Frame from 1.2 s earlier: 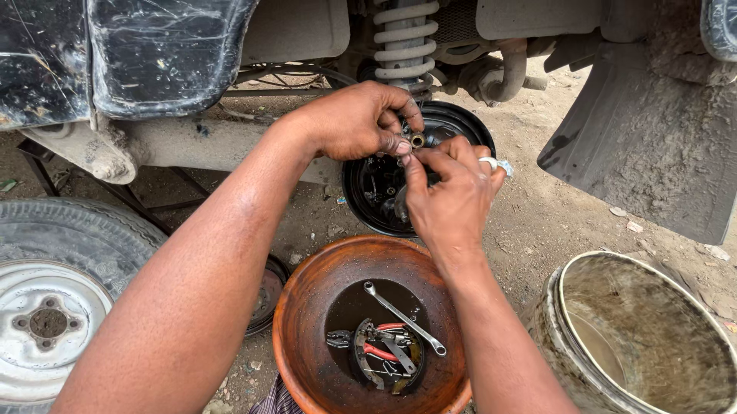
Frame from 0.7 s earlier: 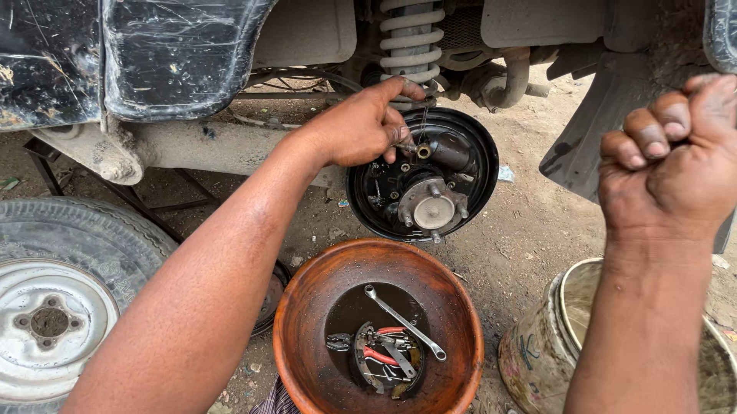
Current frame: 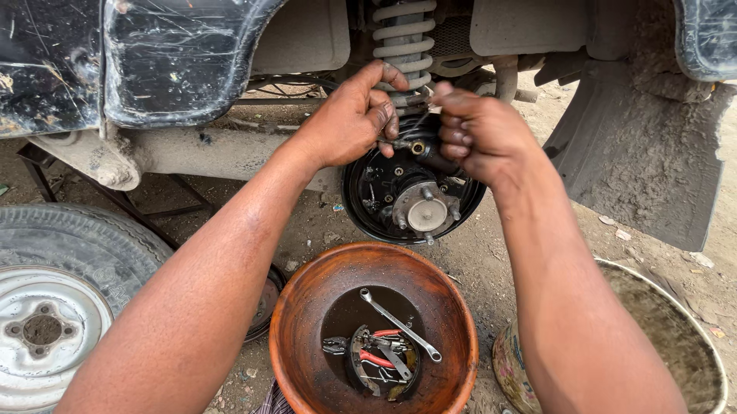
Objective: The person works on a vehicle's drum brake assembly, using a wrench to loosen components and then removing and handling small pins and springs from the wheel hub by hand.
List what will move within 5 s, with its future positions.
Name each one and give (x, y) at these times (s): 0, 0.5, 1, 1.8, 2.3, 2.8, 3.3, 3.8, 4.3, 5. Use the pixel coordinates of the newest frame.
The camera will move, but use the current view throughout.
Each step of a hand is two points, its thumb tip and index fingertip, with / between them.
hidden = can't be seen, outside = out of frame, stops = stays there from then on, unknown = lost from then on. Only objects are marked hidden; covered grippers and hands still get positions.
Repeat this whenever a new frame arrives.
left hand: (391, 109)/(403, 89) (400, 121)/(406, 102) (399, 123)/(398, 115) (398, 121)/(396, 115) (398, 117)/(395, 118) (396, 122)/(394, 119) (396, 122)/(393, 119) (394, 130)/(393, 119) (401, 131)/(394, 120) (398, 131)/(390, 124)
right hand: (438, 92)/(436, 102) (734, 165)/(713, 175) (420, 110)/(437, 115) (459, 104)/(470, 125) (433, 103)/(425, 110) (433, 93)/(428, 103) (430, 106)/(427, 117) (476, 147)/(472, 138) (449, 103)/(446, 114) (446, 103)/(436, 106)

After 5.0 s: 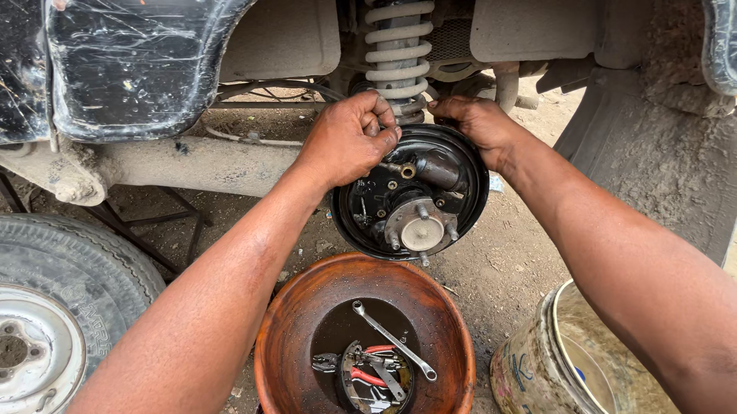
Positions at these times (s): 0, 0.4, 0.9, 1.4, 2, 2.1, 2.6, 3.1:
dirty white plastic bucket: (564, 356) (564, 356) (564, 356) (564, 356) (639, 372) (648, 381) (618, 335) (618, 335)
right hand: (446, 109)/(436, 112) (530, 66)/(529, 72) outside/(698, 404) (632, 391)/(639, 351) outside outside (504, 319)/(512, 315) (521, 328)/(530, 333)

